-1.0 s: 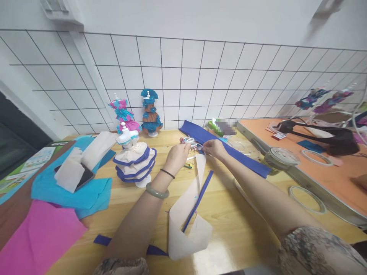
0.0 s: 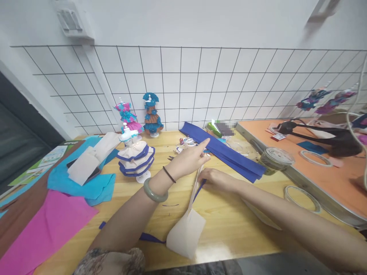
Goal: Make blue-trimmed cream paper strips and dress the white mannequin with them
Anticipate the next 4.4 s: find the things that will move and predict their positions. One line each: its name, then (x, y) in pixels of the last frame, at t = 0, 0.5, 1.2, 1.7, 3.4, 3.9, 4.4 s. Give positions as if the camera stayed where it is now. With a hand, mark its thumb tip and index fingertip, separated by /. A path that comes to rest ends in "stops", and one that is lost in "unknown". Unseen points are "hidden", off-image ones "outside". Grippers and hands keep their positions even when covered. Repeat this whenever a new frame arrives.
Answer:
long cream paper strip: (188, 216) (193, 199) (172, 190) (167, 196) (131, 198) (134, 220) (138, 228)
narrow blue paper strip: (158, 241) (150, 237) (167, 229) (158, 230) (107, 263) (98, 274) outside
left hand: (208, 158)/(209, 139) (198, 228)/(196, 192) (152, 199)/(159, 174) (131, 199)/(133, 185) (52, 228)/(62, 215) (75, 246)/(87, 243) (94, 246)/(102, 247)
right hand: (205, 185)/(199, 184) (205, 188)/(204, 189) (195, 179)/(192, 180) (186, 227)/(172, 228) (181, 213)/(172, 204) (186, 192)/(177, 184) (191, 158)/(186, 152)

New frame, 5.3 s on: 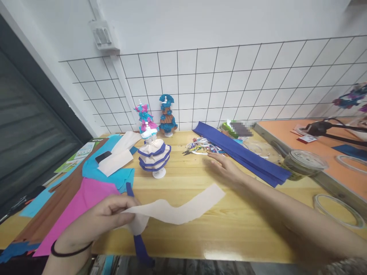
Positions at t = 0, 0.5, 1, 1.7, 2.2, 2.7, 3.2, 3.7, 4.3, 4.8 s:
long cream paper strip: (162, 211) (165, 193) (185, 196) (184, 195) (184, 195) (184, 195) (184, 195) (189, 184) (187, 177) (187, 177)
narrow blue paper strip: (138, 241) (120, 224) (142, 214) (142, 197) (144, 196) (143, 195) (138, 192) (141, 177) (103, 168) (148, 140)
white mannequin in blue-trimmed cream dress: (154, 154) (154, 154) (154, 154) (152, 149) (160, 128) (164, 127) stops
left hand: (135, 212)/(138, 216) (118, 204)/(122, 205) (134, 205)/(146, 201) (127, 208)/(143, 192) (130, 206)/(144, 189) (131, 204)/(143, 185) (128, 196)/(139, 191) (131, 180)/(140, 180) (104, 173)/(109, 172) (133, 138)/(148, 137)
right hand: (208, 166)/(202, 160) (190, 210)/(178, 204) (217, 182)/(210, 173) (147, 120)/(150, 124) (157, 107)/(158, 110) (157, 104)/(159, 101) (204, 184)/(202, 180) (219, 183)/(223, 185) (224, 181)/(217, 176) (153, 161)/(154, 144)

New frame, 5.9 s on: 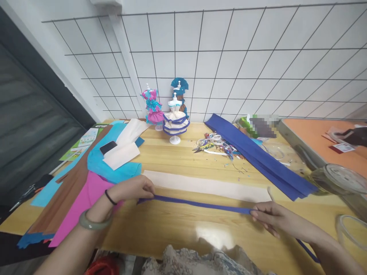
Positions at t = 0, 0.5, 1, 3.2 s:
narrow blue paper strip: (213, 206) (210, 198) (216, 205) (216, 205)
left hand: (154, 197)/(152, 201) (145, 189)/(147, 187) (143, 165)/(143, 173) unknown
right hand: (250, 214)/(258, 226) (246, 210)/(253, 222) (255, 206)/(259, 207) unknown

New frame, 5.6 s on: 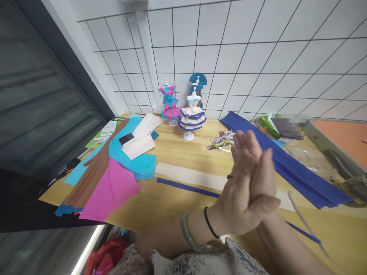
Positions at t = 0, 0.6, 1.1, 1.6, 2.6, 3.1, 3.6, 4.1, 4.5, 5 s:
narrow blue paper strip: (217, 196) (217, 196) (217, 196) (217, 196) (245, 197) (238, 189) (239, 198) (218, 216) (215, 217) (213, 217)
left hand: (282, 206)/(254, 157) (256, 225)/(254, 191) (176, 188)/(173, 173) (180, 187)/(178, 175) (202, 196)/(205, 189) (175, 186)/(178, 178) (179, 186)/(178, 185) (168, 181)/(168, 185) (167, 180)/(164, 188) (167, 183)/(167, 180)
right hand: (269, 150)/(249, 130) (258, 155)/(238, 144) (258, 200)/(260, 185) (261, 197)/(258, 185) (265, 204)/(257, 203) (261, 195)/(257, 200) (212, 183)/(206, 179) (176, 188)/(178, 192) (176, 191)/(176, 188) (172, 191)/(175, 191)

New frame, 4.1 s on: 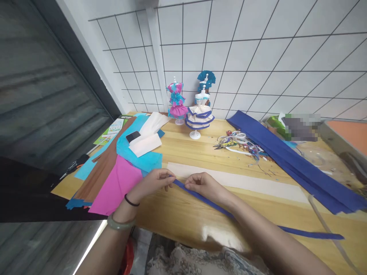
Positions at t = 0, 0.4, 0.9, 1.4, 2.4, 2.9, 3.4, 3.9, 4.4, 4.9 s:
narrow blue paper strip: (231, 215) (227, 216) (224, 215) (181, 182) (241, 195) (241, 194) (247, 196) stops
left hand: (176, 179)/(175, 182) (175, 177)/(171, 185) (175, 181)/(174, 177) (170, 176)/(168, 182) (168, 171)/(164, 176) (168, 172)/(164, 176) (170, 172)/(164, 175) (170, 171)/(164, 175) (168, 171)/(163, 171) (167, 171)/(169, 172)
right hand: (185, 186)/(186, 190) (185, 189)/(184, 186) (181, 189)/(183, 189) (186, 186)/(191, 188) (198, 178)/(199, 184) stops

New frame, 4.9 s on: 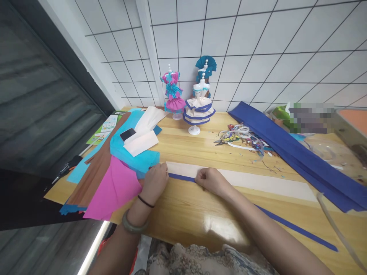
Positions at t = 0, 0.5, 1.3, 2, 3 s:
narrow blue paper strip: (256, 206) (257, 206) (270, 214) (222, 186) (235, 184)
left hand: (164, 171)/(167, 172) (164, 170)/(164, 174) (185, 170)/(167, 170) stops
right hand: (198, 180)/(201, 184) (198, 180)/(202, 184) (199, 180)/(201, 184) (229, 188)/(230, 193) (248, 184)/(253, 191)

